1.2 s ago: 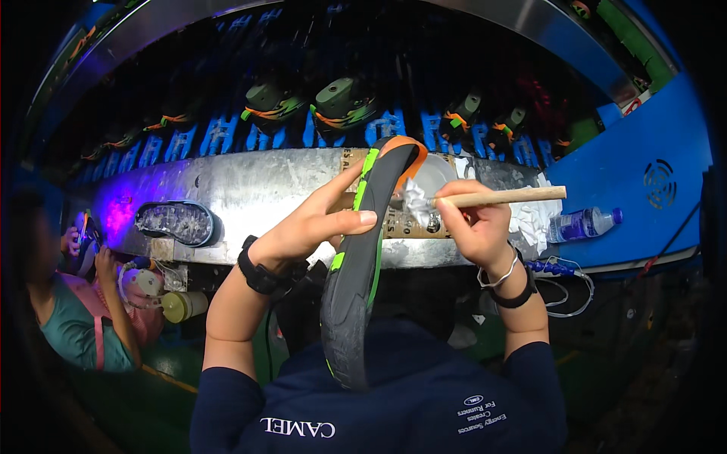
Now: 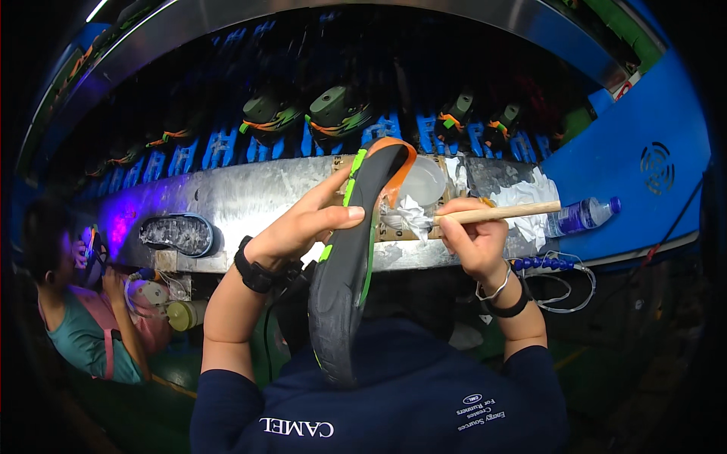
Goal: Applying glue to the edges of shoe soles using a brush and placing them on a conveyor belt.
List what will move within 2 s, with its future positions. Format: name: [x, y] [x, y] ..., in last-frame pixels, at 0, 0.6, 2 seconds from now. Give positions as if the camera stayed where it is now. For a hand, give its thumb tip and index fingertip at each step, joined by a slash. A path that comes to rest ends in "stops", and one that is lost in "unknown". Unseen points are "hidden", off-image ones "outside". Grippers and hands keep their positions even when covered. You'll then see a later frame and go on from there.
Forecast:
black shoe sole with orange and green trim: [350, 255] outside outside
wooden-handled glue brush: [486, 215] [543, 235] [550, 245]
right hand: [441, 223]/[442, 214] [520, 231]/[518, 223] [533, 241]/[531, 238]

